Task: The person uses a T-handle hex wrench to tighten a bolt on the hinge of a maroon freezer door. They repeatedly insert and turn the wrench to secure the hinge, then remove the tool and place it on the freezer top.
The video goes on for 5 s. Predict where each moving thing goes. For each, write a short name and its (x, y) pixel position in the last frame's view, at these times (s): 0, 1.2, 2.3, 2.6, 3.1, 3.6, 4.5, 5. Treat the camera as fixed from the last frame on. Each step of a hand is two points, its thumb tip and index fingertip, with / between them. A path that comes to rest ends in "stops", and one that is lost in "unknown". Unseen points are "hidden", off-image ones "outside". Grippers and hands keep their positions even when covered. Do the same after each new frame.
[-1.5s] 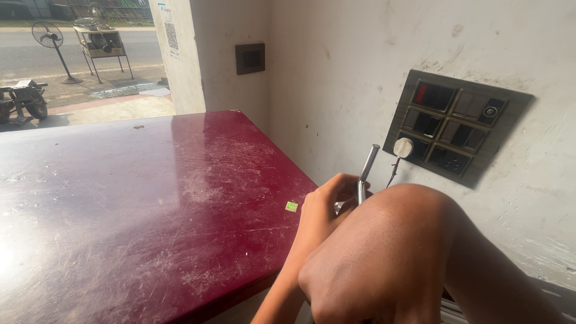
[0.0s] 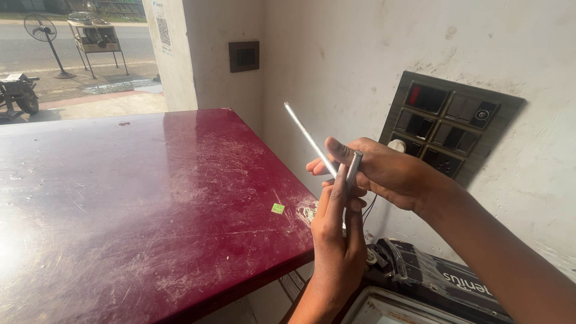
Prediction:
steel T-handle wrench: (331, 168) (331, 223) (391, 215) (397, 201) (356, 158) (329, 152) (363, 218) (401, 177)
left hand: (350, 199)/(348, 165) (345, 208)/(299, 144) (373, 182)/(344, 174) (373, 166)/(341, 167) (341, 149)/(330, 166) (355, 177)/(340, 161) (397, 218)/(414, 194) (369, 181)/(372, 141)
right hand: (345, 136)/(321, 172) (330, 185)/(315, 179) (354, 168)/(316, 138) (340, 186)/(320, 161) (335, 195)/(321, 182) (359, 153)/(314, 156) (308, 204)/(301, 203) (309, 220)/(303, 205)

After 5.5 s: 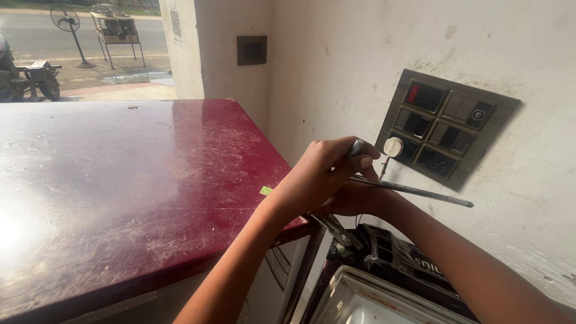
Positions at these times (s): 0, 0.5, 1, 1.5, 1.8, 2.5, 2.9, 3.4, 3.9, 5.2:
steel T-handle wrench: (383, 184) (371, 161) (347, 157) (330, 158) (285, 159) (313, 138) (272, 156) (265, 153) (268, 147) (283, 138)
left hand: (367, 160)/(370, 146) (342, 150)/(339, 155) (333, 161)/(334, 154) (324, 173)/(333, 173) (321, 175)/(325, 172) (319, 204)/(320, 181) (298, 162)/(303, 157) (290, 158)/(298, 150) (292, 189)/(278, 164) (301, 194)/(304, 189)
right hand: (306, 211)/(301, 192) (351, 164)/(318, 170) (342, 129)/(342, 159) (331, 150)/(327, 146) (318, 164)/(305, 149) (365, 112)/(352, 113) (303, 149)/(300, 142) (306, 151)/(311, 142) (315, 146)/(320, 138) (306, 149)/(316, 138)

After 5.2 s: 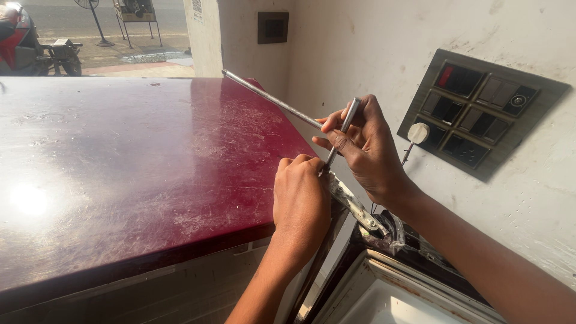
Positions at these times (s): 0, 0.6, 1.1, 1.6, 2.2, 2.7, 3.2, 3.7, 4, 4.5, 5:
steel T-handle wrench: (306, 119) (305, 119) (299, 119) (289, 139) (285, 140) (289, 144) (357, 162) (396, 211) (378, 183) (371, 173) (380, 173)
left hand: (322, 177)/(325, 172) (323, 175)/(322, 173) (322, 166)/(321, 161) (238, 122)/(261, 131) (232, 111)/(248, 135) (239, 119)/(253, 155) (437, 193)/(408, 202) (390, 220)/(397, 114) (394, 185)/(350, 101) (345, 108)/(339, 133) (346, 112)/(334, 129)
right hand: (329, 131)/(341, 119) (328, 133)/(342, 120) (330, 133)/(338, 120) (321, 137)/(328, 129) (322, 133)/(313, 140) (315, 141)/(309, 146) (314, 133)/(305, 144) (329, 127)/(318, 132) (332, 144)/(332, 140) (346, 143)/(327, 141) (328, 162)/(327, 138)

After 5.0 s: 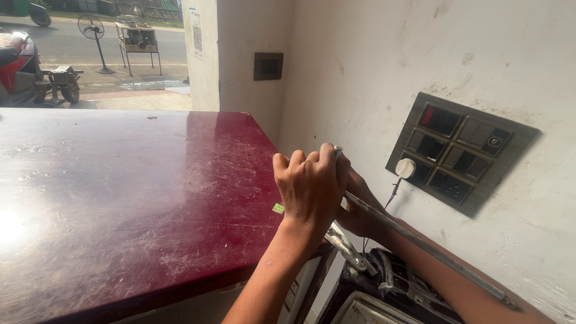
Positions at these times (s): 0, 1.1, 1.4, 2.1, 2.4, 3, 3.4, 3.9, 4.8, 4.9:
steel T-handle wrench: (369, 209) (383, 195) (355, 163) (319, 160) (314, 167) (370, 237) (295, 206) (302, 219) (383, 202) (378, 203)
left hand: (335, 149)/(324, 165) (328, 136)/(318, 160) (343, 151)/(326, 168) (310, 142)/(312, 149) (311, 142)/(319, 153) (398, 216)/(367, 213) (323, 195)/(320, 140) (330, 139)/(342, 146) (336, 136)/(316, 139) (337, 142)/(324, 142)
right hand: (318, 196)/(318, 173) (336, 185)/(324, 187) (344, 160)/(326, 180) (312, 185)/(308, 186) (314, 179)/(307, 187) (334, 179)/(332, 179) (321, 175)/(313, 181) (318, 169)/(307, 173) (332, 172)/(324, 157) (327, 185)/(322, 171)

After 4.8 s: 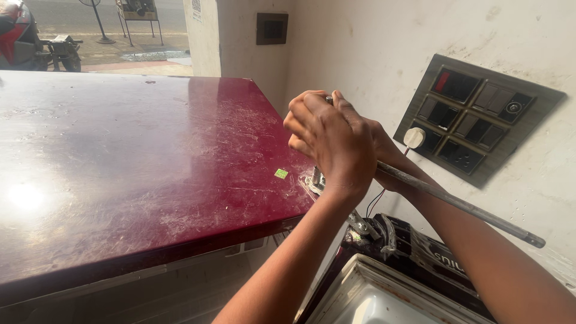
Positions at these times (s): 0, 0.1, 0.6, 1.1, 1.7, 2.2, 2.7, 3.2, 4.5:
steel T-handle wrench: (389, 170) (384, 171) (386, 169) (363, 133) (354, 133) (364, 130) (367, 127) (374, 124) (283, 125)
left hand: (343, 101)/(321, 105) (344, 107)/(330, 108) (355, 114)/(355, 101) (360, 115)/(371, 117) (351, 107)/(358, 112) (349, 110)/(353, 118) (351, 115)/(356, 123) (370, 126)/(369, 127) (270, 99)/(258, 101)
right hand: (337, 139)/(329, 124) (331, 152)/(327, 139) (338, 137)/(319, 125) (350, 110)/(319, 143) (348, 113)/(350, 140) (342, 123)/(347, 138) (341, 126)/(343, 137) (344, 127)/(342, 139) (337, 136)/(323, 136)

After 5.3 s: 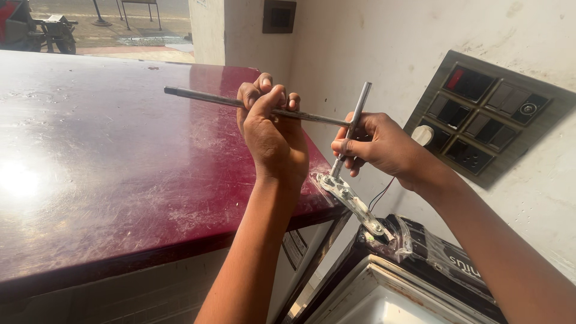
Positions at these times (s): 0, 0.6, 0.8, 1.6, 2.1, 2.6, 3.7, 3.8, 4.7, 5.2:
steel T-handle wrench: (304, 116) (303, 123) (306, 118) (301, 138) (369, 165) (387, 181) (380, 141) (372, 133) (327, 123) (330, 183)
left hand: (277, 90)/(258, 97) (247, 93)/(250, 97) (265, 91)/(268, 89) (272, 122)/(264, 127) (421, 257)/(466, 217) (383, 99)/(378, 97) (376, 83)/(368, 116) (363, 80)/(363, 110) (267, 104)/(305, 107) (282, 74)/(305, 82)
right hand: (333, 145)/(338, 149) (329, 154)/(333, 153) (327, 153)/(330, 153) (329, 156)/(323, 156) (326, 159)/(330, 142) (339, 143)/(334, 140) (407, 149)/(395, 139) (395, 135)/(387, 125) (335, 144)/(319, 117) (345, 167)/(340, 164)

